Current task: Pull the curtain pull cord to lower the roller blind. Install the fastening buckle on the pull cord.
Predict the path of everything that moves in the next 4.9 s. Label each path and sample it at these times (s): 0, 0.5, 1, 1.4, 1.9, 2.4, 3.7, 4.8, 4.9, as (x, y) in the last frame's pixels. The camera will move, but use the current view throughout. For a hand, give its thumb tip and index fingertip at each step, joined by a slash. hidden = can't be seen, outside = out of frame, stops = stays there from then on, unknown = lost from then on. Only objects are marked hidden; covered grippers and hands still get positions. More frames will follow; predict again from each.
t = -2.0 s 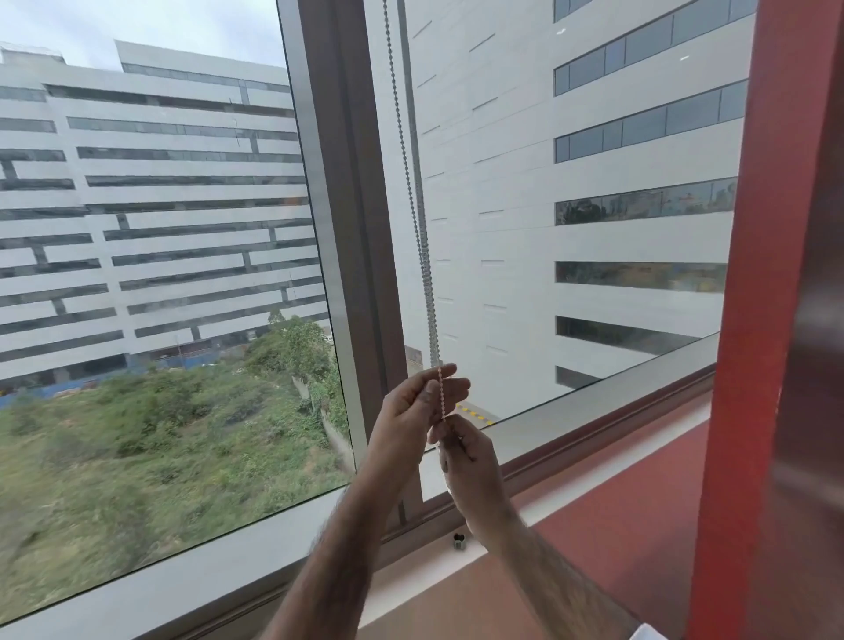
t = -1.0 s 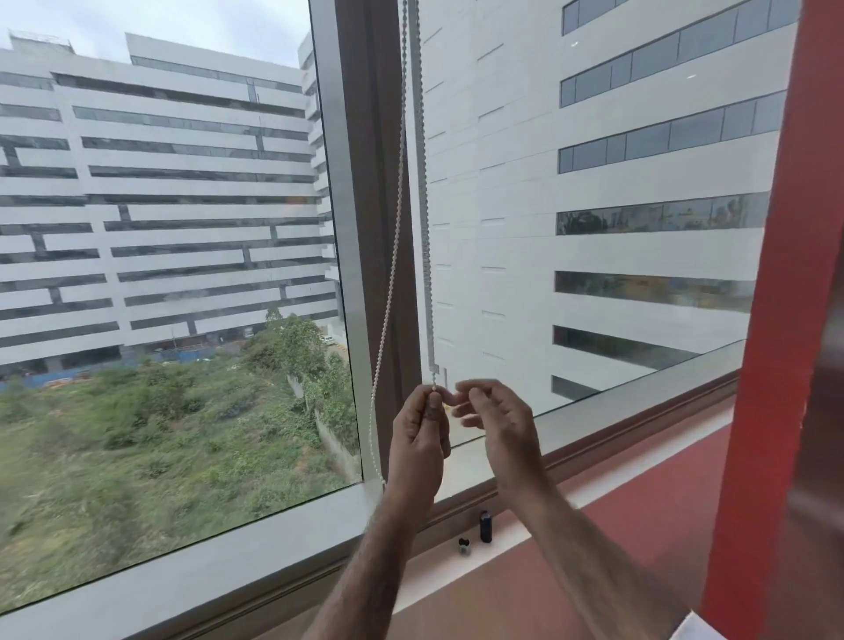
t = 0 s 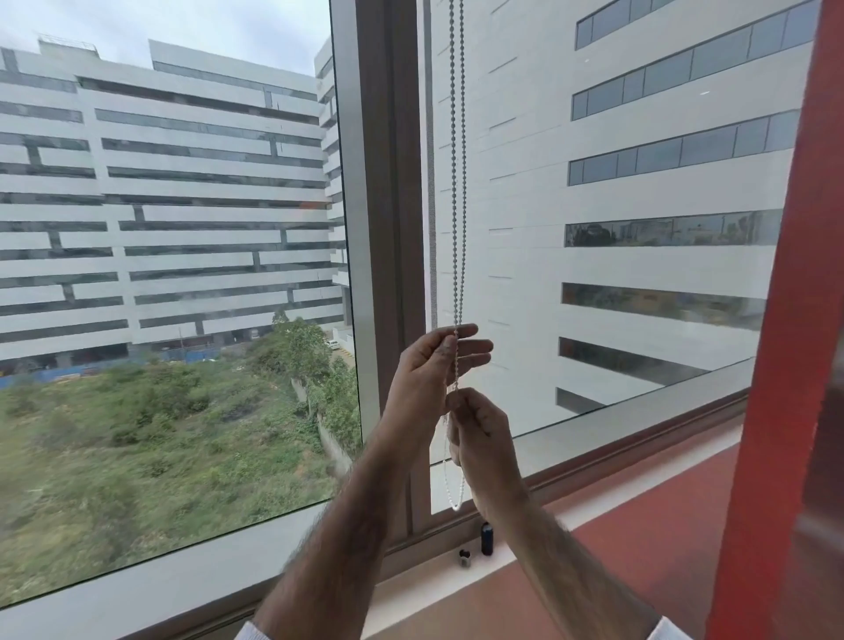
white beaded pull cord: (459, 257) (445, 243) (444, 229) (424, 243) (392, 300) (382, 341) (391, 344) (392, 334) (394, 335)
small silver buckle insert: (466, 558) (466, 558) (466, 558) (466, 558) (466, 558) (466, 558) (407, 494) (393, 524) (392, 524)
left hand: (450, 338)/(476, 331) (442, 336)/(465, 346) (446, 336)/(460, 355) (434, 406)/(445, 426) (398, 500)/(408, 506) (363, 502)/(387, 509) (398, 485)/(400, 497) (383, 521)/(389, 509) (380, 516)/(384, 506)
right hand: (454, 401)/(443, 421) (484, 366)/(466, 359) (447, 269)/(425, 281) (409, 352)/(400, 358) (379, 473)/(373, 487) (453, 477)/(449, 483) (407, 499)/(409, 489) (387, 534)/(384, 520) (386, 536)/(384, 521)

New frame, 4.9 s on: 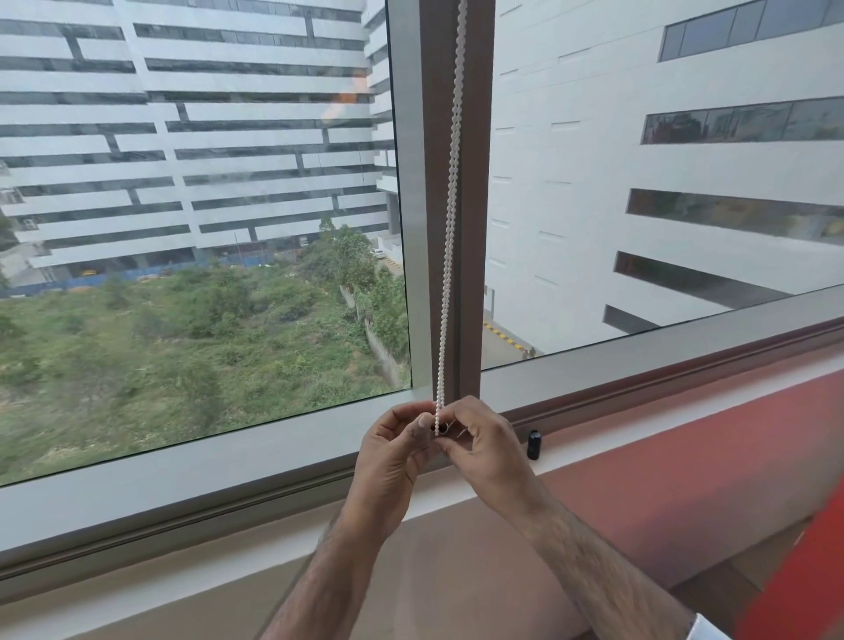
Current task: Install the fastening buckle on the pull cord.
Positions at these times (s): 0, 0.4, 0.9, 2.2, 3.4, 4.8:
white beaded pull cord: (450, 222) (451, 227) (454, 233) (416, 259) (430, 253) (451, 254)
small silver buckle insert: (442, 428) (450, 433) (458, 423) (447, 408) (442, 422) (456, 425)
black cylindrical buckle body: (534, 445) (534, 445) (534, 445) (536, 442) (449, 442) (458, 444)
left hand: (430, 419)/(434, 409) (444, 427)/(451, 409) (465, 425)/(472, 407) (447, 404)/(453, 408) (444, 409)/(461, 414) (458, 409)/(470, 417)
right hand: (436, 439)/(433, 424) (441, 445)/(443, 432) (449, 431)/(461, 423) (526, 448)/(538, 444) (446, 450)/(439, 443) (442, 448)/(454, 444)

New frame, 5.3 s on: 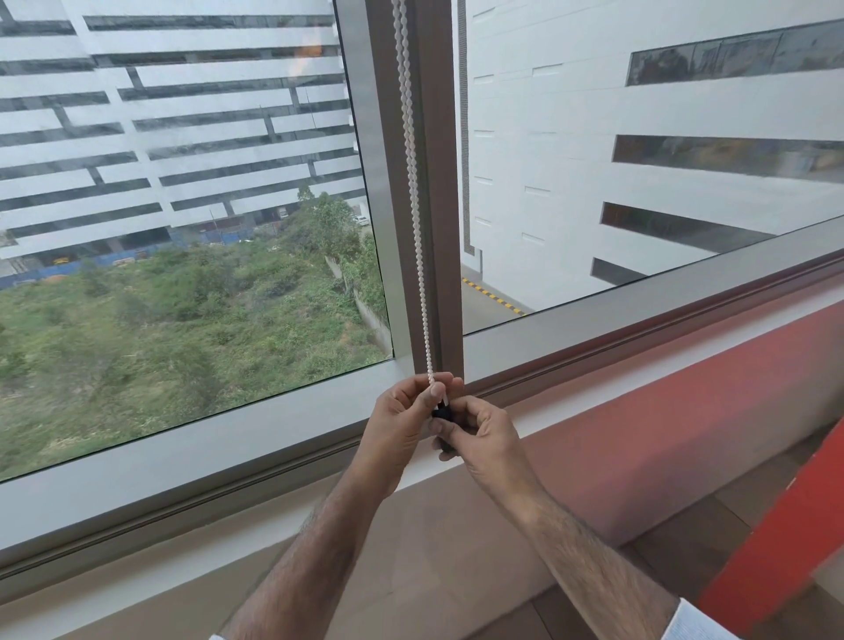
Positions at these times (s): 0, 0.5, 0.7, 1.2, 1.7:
white beaded pull cord: (415, 205) (441, 200) (441, 201) (448, 212) (466, 199)
small silver buckle insert: (439, 400) (443, 401) (444, 399) (449, 405) (459, 409)
black cylindrical buckle body: (443, 418) (452, 421) (450, 418) (454, 423) (464, 428)
left hand: (439, 386)/(452, 385) (456, 399)/(460, 398) (457, 402)/(462, 401) (462, 422)/(464, 407) (470, 426)/(477, 411)
right hand: (433, 419)/(431, 416) (437, 427)/(432, 415) (439, 423)/(429, 407) (447, 426)/(438, 407) (454, 434)/(453, 417)

